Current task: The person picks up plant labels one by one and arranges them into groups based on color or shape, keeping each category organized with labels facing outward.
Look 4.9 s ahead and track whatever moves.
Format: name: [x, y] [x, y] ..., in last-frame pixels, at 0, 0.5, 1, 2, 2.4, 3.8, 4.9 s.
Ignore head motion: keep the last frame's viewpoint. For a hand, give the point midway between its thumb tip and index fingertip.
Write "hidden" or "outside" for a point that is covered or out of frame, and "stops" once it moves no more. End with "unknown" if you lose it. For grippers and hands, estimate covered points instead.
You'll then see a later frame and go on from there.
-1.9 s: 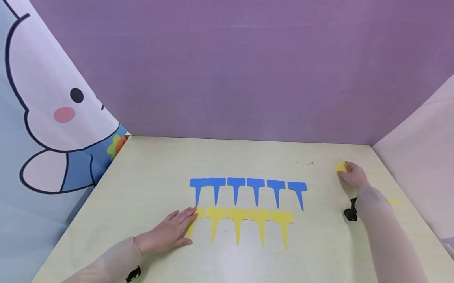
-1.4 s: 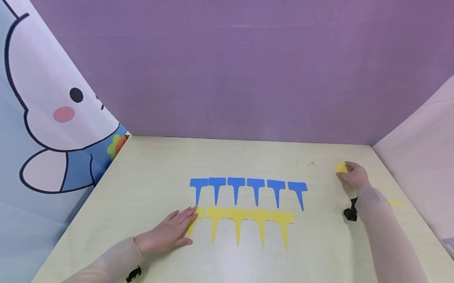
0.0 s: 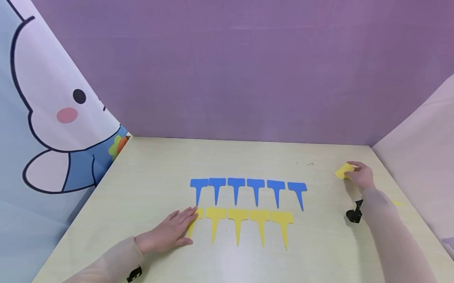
yellow T-shaped plant label: [345, 171] [345, 172] [342, 173] [326, 189] [321, 196] [310, 217] [308, 223]
right hand: [347, 169] [348, 166] [344, 167] [331, 181] [326, 188] [316, 211] [312, 216]

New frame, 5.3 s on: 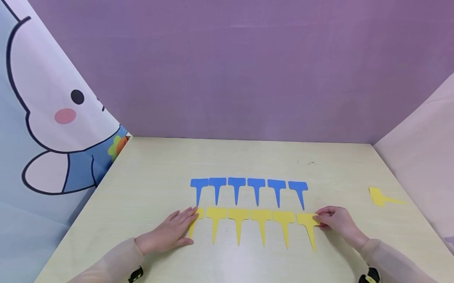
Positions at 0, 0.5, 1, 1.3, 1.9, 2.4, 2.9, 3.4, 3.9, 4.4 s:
right hand: [314, 218] [315, 220] [320, 212] [322, 208] [335, 201] [347, 198] [361, 194] [372, 191] [376, 191] [377, 193]

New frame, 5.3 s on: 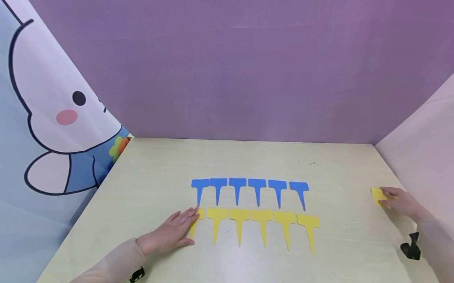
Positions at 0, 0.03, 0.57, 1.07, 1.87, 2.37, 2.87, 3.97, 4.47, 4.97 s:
yellow T-shaped plant label: [379, 197] [379, 197] [380, 196] [380, 195] [373, 197] [361, 198] [350, 200] [338, 212] [338, 220] [336, 224]
right hand: [379, 195] [379, 195] [380, 195] [380, 196] [376, 195] [367, 194] [355, 195] [343, 212] [343, 221] [342, 224]

